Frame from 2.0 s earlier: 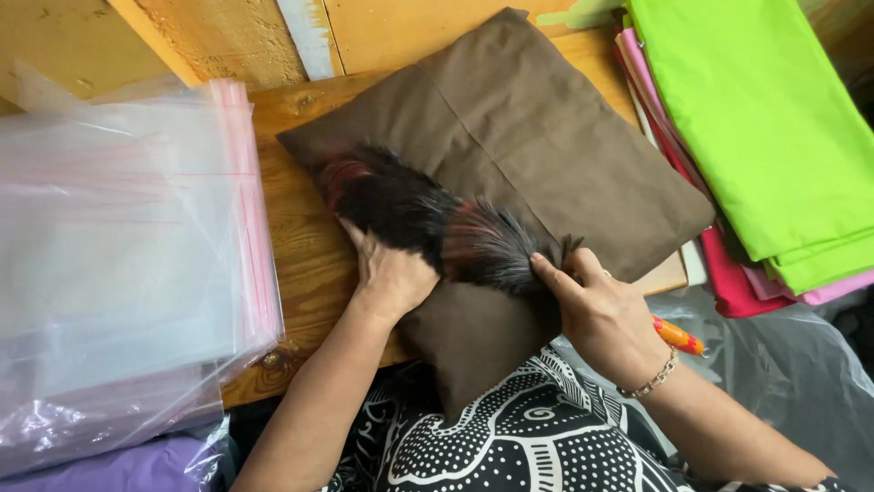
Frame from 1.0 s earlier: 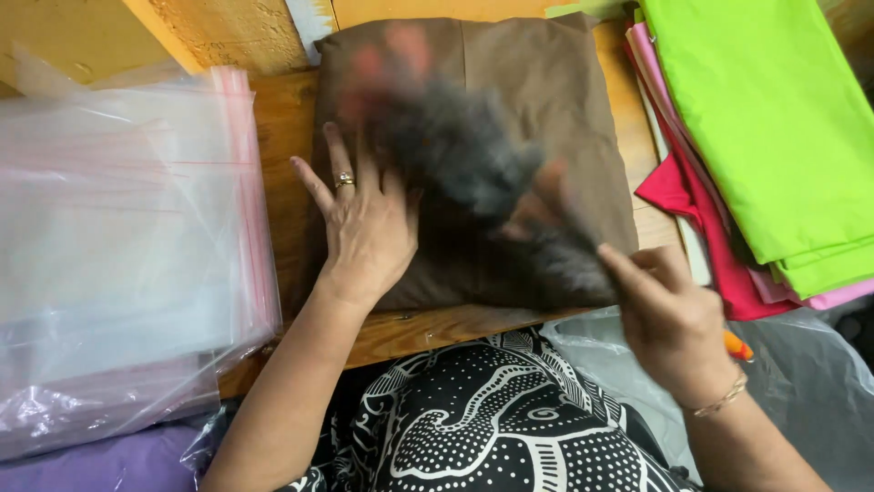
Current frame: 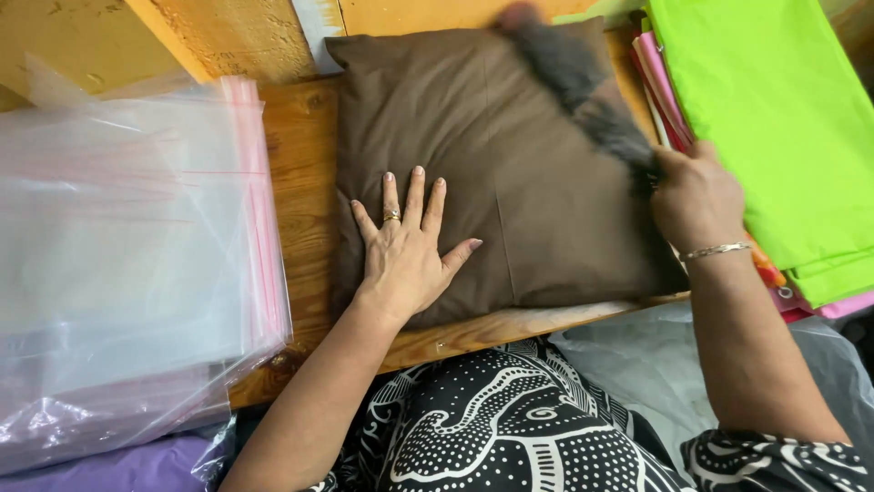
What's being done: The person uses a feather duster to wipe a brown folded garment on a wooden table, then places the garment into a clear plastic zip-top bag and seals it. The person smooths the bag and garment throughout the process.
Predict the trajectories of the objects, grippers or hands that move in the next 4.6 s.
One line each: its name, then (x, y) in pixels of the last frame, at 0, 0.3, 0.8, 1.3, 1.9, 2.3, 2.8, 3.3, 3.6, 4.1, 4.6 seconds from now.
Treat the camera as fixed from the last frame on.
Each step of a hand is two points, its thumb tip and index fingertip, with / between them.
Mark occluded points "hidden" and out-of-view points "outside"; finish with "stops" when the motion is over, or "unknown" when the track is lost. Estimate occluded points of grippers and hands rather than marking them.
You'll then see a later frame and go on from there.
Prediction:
brown square cushion: (494, 171) (484, 181) (485, 193) stops
feather duster with orange handle: (621, 137) (587, 160) (546, 180) (497, 227) (620, 164) (607, 159) (502, 239) (570, 213) (620, 203) (523, 241) (498, 189)
left hand: (477, 239)/(440, 181) (468, 234)/(430, 227) (411, 149)/(381, 110) (429, 163)/(386, 106) (423, 151)/(382, 105) (421, 155)/(385, 113) (410, 169)/(385, 129) (407, 145)/(374, 109) (403, 153)/(369, 115) (394, 167)/(368, 120) (426, 158)/(401, 135)
right hand: (675, 185)/(654, 170) (653, 237)/(640, 195) (612, 242)/(588, 202) (582, 302)/(549, 260) (669, 250)/(661, 213) (660, 219)/(645, 190) (577, 302)/(549, 270) (627, 293)/(614, 259) (661, 278)/(661, 238) (599, 293)/(574, 267) (581, 250)/(551, 227)

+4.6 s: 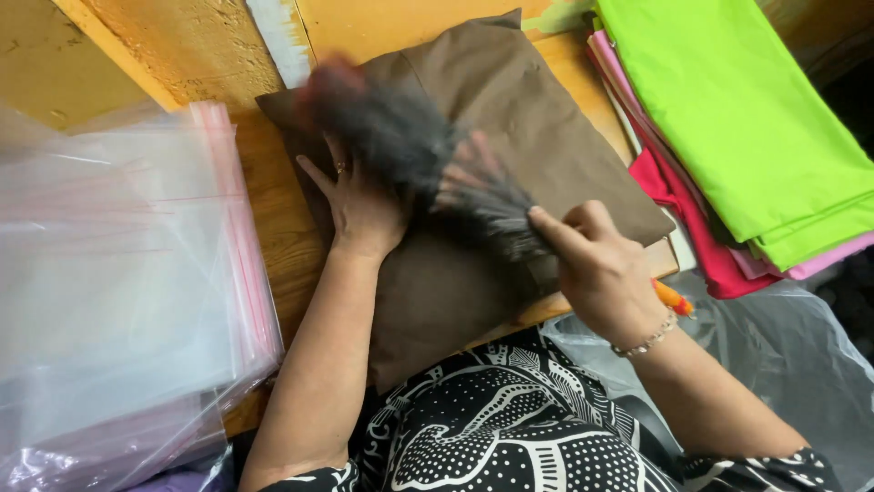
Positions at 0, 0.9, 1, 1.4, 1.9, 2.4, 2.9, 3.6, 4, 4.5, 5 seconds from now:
brown square cushion: (464, 191) (468, 189) (469, 187) (454, 212) (442, 208) (445, 212) (454, 207) (443, 203) (453, 207) stops
feather duster with orange handle: (478, 189) (619, 149) (619, 144) (600, 165) (533, 196) (453, 254) (619, 136) (560, 205) (576, 145) (456, 171) (575, 136)
left hand: (406, 165)/(379, 145) (420, 181)/(376, 132) (441, 186)/(393, 141) (457, 299)/(440, 271) (488, 247)/(426, 180) (473, 247)/(434, 189) (461, 236)/(399, 159) (438, 240)/(378, 158) (445, 245)/(378, 161) (448, 251)/(378, 161) (445, 224)/(394, 152)
right hand: (564, 240)/(533, 219) (634, 191)/(639, 182) (628, 196)/(639, 180) (644, 224)/(639, 202) (607, 232)/(583, 208) (538, 262)/(506, 251) (653, 190)/(649, 160) (625, 260)/(607, 233) (627, 186)/(610, 158) (532, 197)/(499, 174) (627, 182)/(608, 159)

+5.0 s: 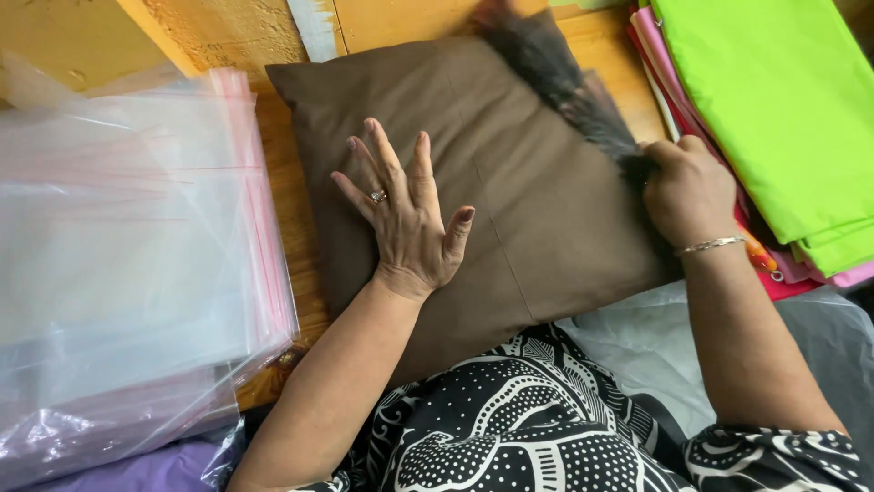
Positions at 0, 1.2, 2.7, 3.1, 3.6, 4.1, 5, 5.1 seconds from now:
brown square cushion: (481, 189) (479, 169) (485, 193) (479, 189) (481, 189) (484, 191) (475, 182) (474, 182)
feather duster with orange handle: (608, 123) (558, 198) (645, 135) (499, 253) (474, 179) (666, 132) (522, 225) (557, 188)
left hand: (471, 211)/(420, 132) (517, 229)/(513, 201) (465, 235)/(397, 177) (497, 280)/(440, 211) (479, 229)/(390, 178) (463, 213)/(408, 165) (411, 186)/(409, 123) (419, 152)/(395, 114)
right hand: (661, 175)/(641, 150) (654, 253)/(631, 231) (703, 165)/(691, 146) (558, 271)/(536, 236) (551, 220)/(524, 192) (718, 197)/(707, 176) (609, 284)/(580, 244) (630, 250)/(606, 218)

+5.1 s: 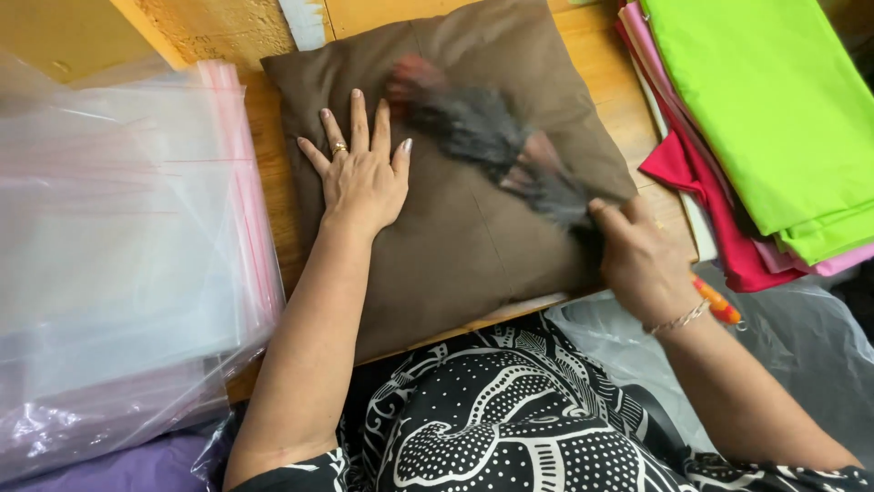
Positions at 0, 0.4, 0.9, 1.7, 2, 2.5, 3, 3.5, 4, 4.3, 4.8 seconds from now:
brown square cushion: (462, 172) (460, 173) (463, 170) (465, 172) (468, 188) (467, 214) (469, 204) (471, 211) (465, 210) (467, 200) (471, 205)
feather duster with orange handle: (544, 178) (569, 168) (666, 136) (654, 128) stops
left hand: (407, 142)/(383, 105) (375, 118)/(337, 82) (401, 133)/(366, 93) (451, 195)/(425, 144) (463, 216)/(433, 165) (420, 138)/(398, 96) (429, 145)/(404, 102) (426, 145)/(401, 105) (424, 146)/(399, 106) (426, 136)/(395, 95) (449, 186)/(413, 133)
right hand: (615, 239)/(592, 207) (637, 244)/(616, 211) (702, 196)/(697, 174) (505, 193)/(517, 137) (578, 188)/(576, 147) (439, 205)/(433, 147) (469, 100)/(483, 56) (531, 54)/(571, 57) (475, 85)/(483, 45) (488, 175)/(496, 108) (611, 207)/(637, 164)

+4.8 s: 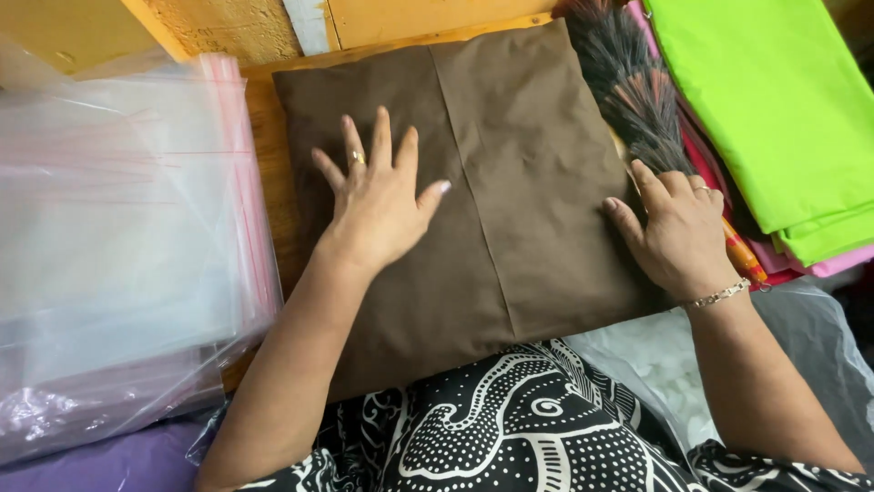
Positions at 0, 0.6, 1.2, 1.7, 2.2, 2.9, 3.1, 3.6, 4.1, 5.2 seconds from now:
brown square cushion: (467, 202) (456, 156) (444, 158) (456, 197) (464, 193) (458, 195) (458, 197) (453, 194) (465, 198) (463, 195)
feather duster with orange handle: (653, 130) (653, 130) (653, 130) (653, 130) (653, 130) (667, 109) (684, 70) (528, 170) (595, 121) (564, 162)
left hand: (445, 183)/(410, 130) (460, 202)/(438, 143) (408, 223)/(347, 177) (438, 182)/(401, 125) (450, 172)/(407, 125) (420, 172)/(375, 101) (411, 177)/(367, 106) (410, 175)/(365, 108) (413, 177)/(353, 106) (419, 171)/(369, 109)
right hand: (608, 207)/(635, 164) (498, 224)/(516, 160) (595, 203)/(608, 171) (512, 250)/(511, 183) (544, 170)/(566, 114) (698, 149)/(700, 140) (698, 118)/(705, 104) (584, 221)/(554, 180) (634, 194)/(618, 150) (619, 194)/(598, 174)

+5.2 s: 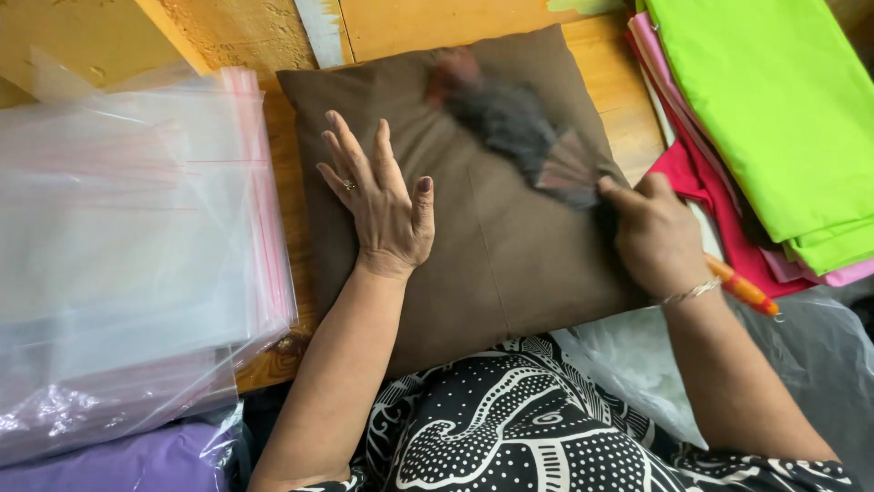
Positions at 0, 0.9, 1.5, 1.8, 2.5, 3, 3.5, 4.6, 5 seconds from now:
brown square cushion: (471, 202) (468, 201) (469, 201) (484, 218) (471, 223) (465, 226) (472, 218) (481, 169) (477, 170)
feather duster with orange handle: (571, 171) (671, 118) (659, 138) stops
left hand: (429, 179)/(382, 119) (449, 182)/(402, 142) (432, 180)/(382, 138) (485, 247)/(457, 190) (460, 144)/(447, 107) (387, 118)/(352, 99) (454, 142)/(439, 106) (465, 150)/(434, 111) (445, 162)/(400, 120)
right hand: (626, 202)/(605, 183) (673, 156)/(680, 142) (566, 174)/(596, 137) (588, 192)/(592, 163) (475, 130)/(479, 99) (531, 100)/(547, 68) (490, 130)/(486, 93) (470, 175)/(479, 128) (550, 157)/(572, 100)

